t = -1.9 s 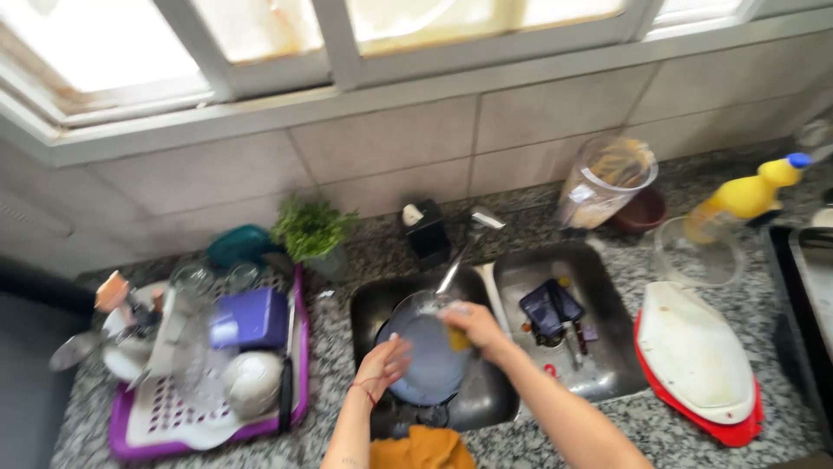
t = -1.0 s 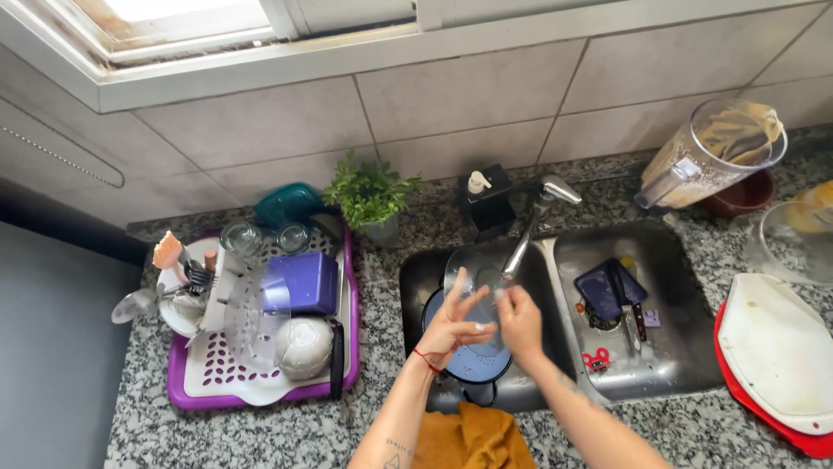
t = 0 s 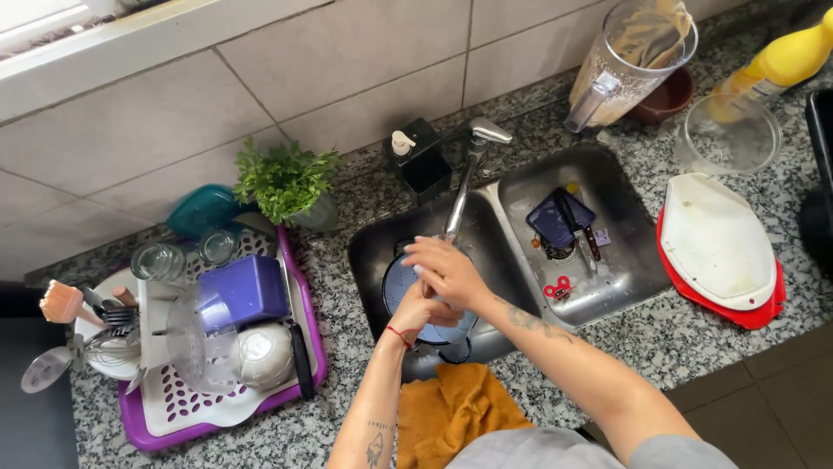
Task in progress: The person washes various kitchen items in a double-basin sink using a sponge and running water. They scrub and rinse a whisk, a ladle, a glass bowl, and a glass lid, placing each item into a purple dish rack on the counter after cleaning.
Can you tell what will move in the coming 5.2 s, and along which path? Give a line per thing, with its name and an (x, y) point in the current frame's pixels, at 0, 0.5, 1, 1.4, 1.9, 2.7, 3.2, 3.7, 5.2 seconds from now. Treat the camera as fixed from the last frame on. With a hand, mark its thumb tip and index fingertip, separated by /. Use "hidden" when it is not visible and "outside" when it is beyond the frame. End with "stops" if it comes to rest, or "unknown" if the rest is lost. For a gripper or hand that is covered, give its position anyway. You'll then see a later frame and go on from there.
clear glass plate: (432, 276) (425, 256) (428, 254) (442, 278) (435, 256) (450, 254) (460, 270) (433, 280) (450, 250)
left hand: (457, 315)/(449, 266) (450, 312)/(442, 255) (447, 311)/(431, 270) (444, 307)/(428, 260) (442, 290)/(427, 257) (493, 238)/(485, 213) (507, 267)/(508, 240) (410, 294)/(411, 283) (470, 295)/(416, 268)
right hand: (416, 267)/(406, 262) (423, 217)/(422, 217) (456, 244)/(443, 262) (430, 229)/(434, 231) (421, 263)/(408, 255) (494, 244)/(485, 240) (496, 240)/(485, 236) (461, 233)/(457, 249) (469, 268)/(465, 253)

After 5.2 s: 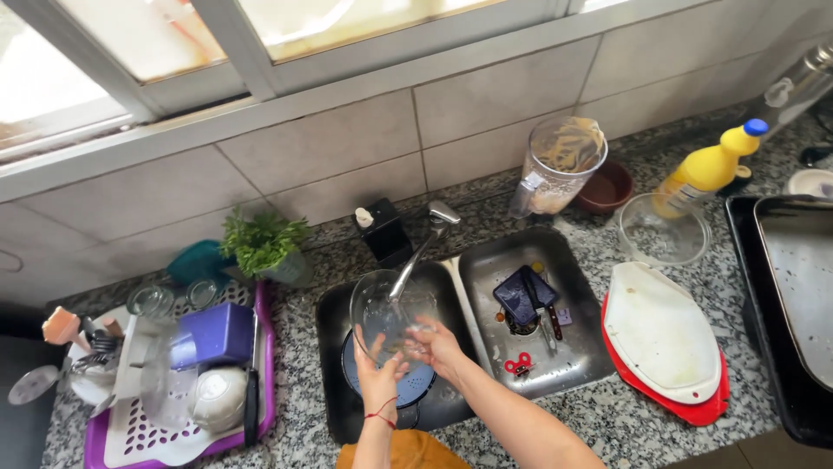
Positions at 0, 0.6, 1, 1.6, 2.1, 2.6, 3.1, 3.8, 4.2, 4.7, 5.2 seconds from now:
clear glass plate: (393, 314) (430, 333) (394, 345) (376, 341) (284, 337) (195, 367) (173, 380) stops
white cutlery holder with utensils: (99, 361) (99, 361) (99, 361) (99, 361) (99, 361) (99, 361) (99, 361) (104, 353) (106, 348) (107, 343) (103, 341)
left hand: (397, 356)/(355, 326) (405, 351)/(392, 338) (362, 373)/(338, 343) (351, 395)/(349, 385) (204, 397)/(190, 375) (123, 423)/(126, 410) (136, 405)/(152, 401) (102, 384)/(95, 382) (110, 381)/(116, 380) (101, 383)/(120, 381) (142, 459)/(142, 451)
right hand: (415, 333)/(415, 320) (467, 342)/(466, 322) (425, 403)/(406, 374) (386, 360)/(381, 348) (275, 373)/(270, 366) (126, 399)/(140, 394) (109, 395)/(163, 394) (170, 421)/(190, 424) (182, 425)/(195, 428) (185, 421)/(196, 428) (389, 414)/(393, 418)

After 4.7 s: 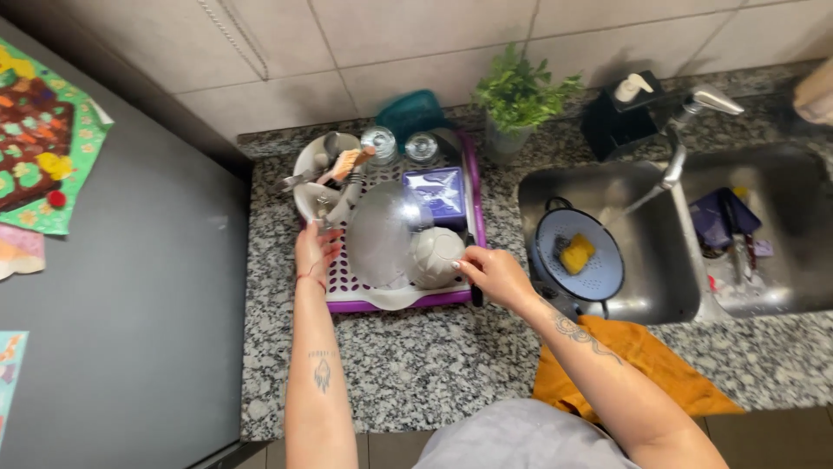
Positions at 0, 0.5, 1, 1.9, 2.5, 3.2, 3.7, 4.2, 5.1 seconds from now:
yellow sponge: (575, 253) (575, 253) (575, 253) (575, 253) (602, 240) (612, 224) hidden hidden hidden
black-handled knife: (733, 238) (733, 238) (733, 238) (556, 228) (567, 217) (587, 243) (567, 242) (603, 211) (475, 115)
left hand: (312, 221)/(319, 224) (400, 293)/(398, 285) (637, 269)/(637, 267) (604, 241)/(590, 241) (618, 232)/(622, 243) (652, 243)/(639, 254) (609, 245)/(590, 246) (657, 200)/(648, 186) (520, 106)/(523, 95)
right hand: (458, 263)/(463, 272) (648, 297)/(647, 302) (760, 267)/(771, 266) (656, 207)/(649, 218) (620, 229)/(607, 219) (627, 194)/(629, 207) (645, 212)/(623, 196) (638, 214)/(633, 209) (606, 206)/(616, 211)

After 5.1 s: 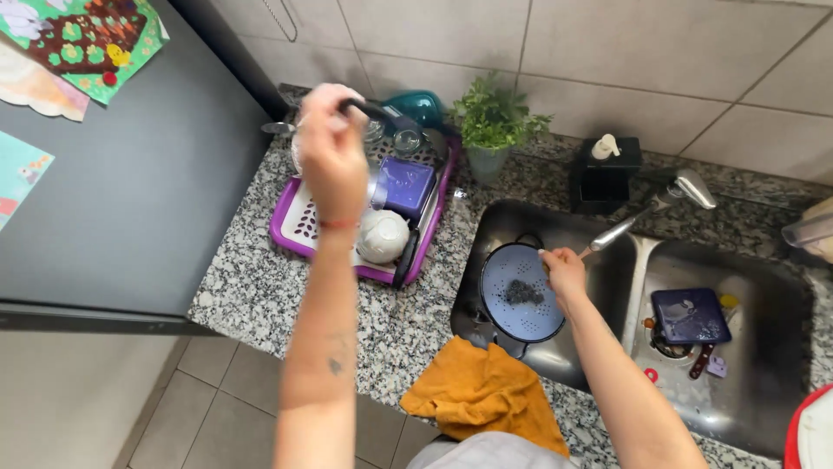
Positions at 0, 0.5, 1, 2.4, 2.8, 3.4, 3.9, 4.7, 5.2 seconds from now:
yellow sponge: hidden (561, 281) (623, 298) (595, 285) (562, 257) hidden hidden hidden hidden
black-handled knife: (367, 111) (310, 72) (370, 92) stops
fork with brown handle: (702, 360) (702, 360) (702, 360) (549, 270) (528, 278) (543, 285) (549, 274) (558, 257) (533, 252)
left hand: (358, 106)/(354, 96) (302, 60)/(296, 45) unknown
right hand: (541, 253)/(548, 262) (559, 265)/(569, 279) (621, 294)/(620, 285) (596, 264)/(590, 267) (566, 223)/(565, 245) (596, 227)/(601, 242) (573, 256)/(560, 269) (613, 314)/(597, 326) (571, 301)/(577, 282)

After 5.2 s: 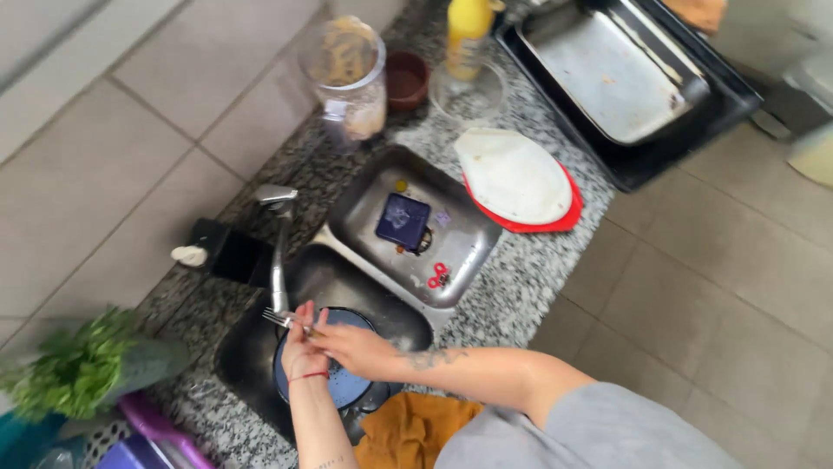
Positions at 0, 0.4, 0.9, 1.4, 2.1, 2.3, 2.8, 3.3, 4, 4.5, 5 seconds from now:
yellow sponge: hidden (312, 322) (311, 312) (309, 301) (345, 346) (368, 311) (248, 251) (223, 262) (313, 289) (294, 321) hidden
fork with brown handle: (294, 326) (300, 332) (304, 340) (276, 325) outside outside hidden hidden hidden hidden hidden
left hand: (298, 317)/(302, 308) (304, 338)/(316, 339) (304, 348)/(324, 351) (281, 334)/(276, 325) outside outside (119, 323)/(119, 298) (175, 285)/(180, 258) (261, 397)/(253, 374) (321, 433)/(323, 419) (348, 397)/(356, 384)
right hand: (325, 347)/(310, 335) (290, 302)/(294, 314) (275, 279)/(290, 286) (291, 320)/(289, 306) (328, 355)/(330, 349) (358, 326)/(358, 307) (243, 241)/(254, 235) (219, 252)/(231, 251) (305, 291)/(304, 271) (275, 317)/(276, 312) (390, 202)/(390, 200)

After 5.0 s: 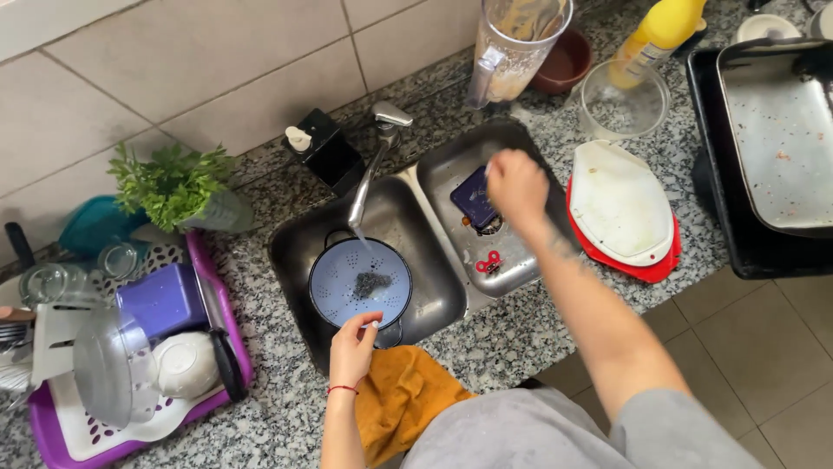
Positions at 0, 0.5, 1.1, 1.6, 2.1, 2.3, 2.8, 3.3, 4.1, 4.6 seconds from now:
yellow sponge: hidden hidden hidden (395, 270) (358, 267) (342, 266) (369, 226) (365, 235) (357, 250) (342, 260)
metal spoon: hidden hidden (472, 99) (347, 245) (335, 266) (334, 264) (330, 258) (354, 261) (345, 257) (344, 229)
left hand: (371, 323)/(382, 316) (356, 338)/(362, 329) (403, 250)/(421, 245) (343, 258)/(358, 265) (334, 271)/(344, 279) (330, 269)/(337, 266) (326, 279)/(343, 283) (352, 278)/(359, 276) (343, 277)/(353, 281) (346, 274)/(364, 287)
right hand: (492, 167)/(491, 166) (535, 8)/(530, 13) (474, 118)/(498, 135) (394, 255)/(390, 251) (337, 222)/(332, 220) (342, 224)/(326, 244) (363, 200)/(358, 210) (348, 214)/(352, 240) (355, 220)/(340, 233) (343, 222)/(340, 244)

